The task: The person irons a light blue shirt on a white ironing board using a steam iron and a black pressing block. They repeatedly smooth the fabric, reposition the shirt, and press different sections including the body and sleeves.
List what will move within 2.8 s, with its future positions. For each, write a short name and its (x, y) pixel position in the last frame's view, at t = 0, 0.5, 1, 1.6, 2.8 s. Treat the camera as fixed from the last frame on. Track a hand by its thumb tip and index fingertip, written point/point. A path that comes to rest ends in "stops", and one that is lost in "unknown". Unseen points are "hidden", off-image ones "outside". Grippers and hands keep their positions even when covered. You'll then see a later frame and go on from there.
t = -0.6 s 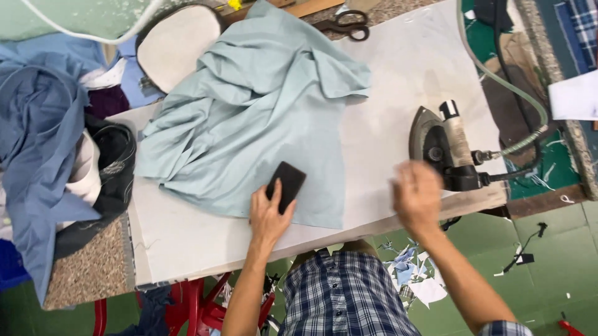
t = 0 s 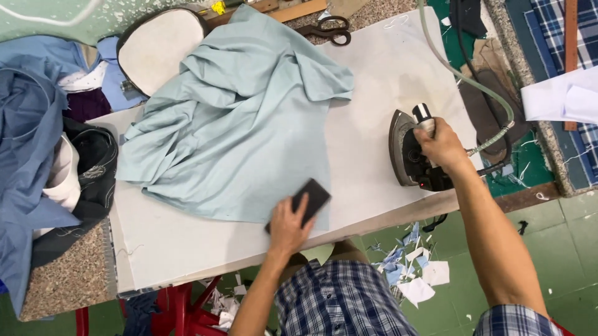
steam iron: (419, 151) (300, 200) (320, 217) (312, 173) (429, 169)
black pressing block: (306, 203) (260, 186) (258, 189) (306, 220) (362, 129)
left hand: (315, 218)/(308, 194) (261, 193)/(260, 181) (266, 197)/(258, 182) (315, 237)/(310, 214) (368, 150)/(363, 124)
right hand: (412, 132)/(427, 122) (284, 188)/(300, 184) (317, 201)/(336, 204) (301, 159)/(321, 159) (414, 158)/(432, 158)

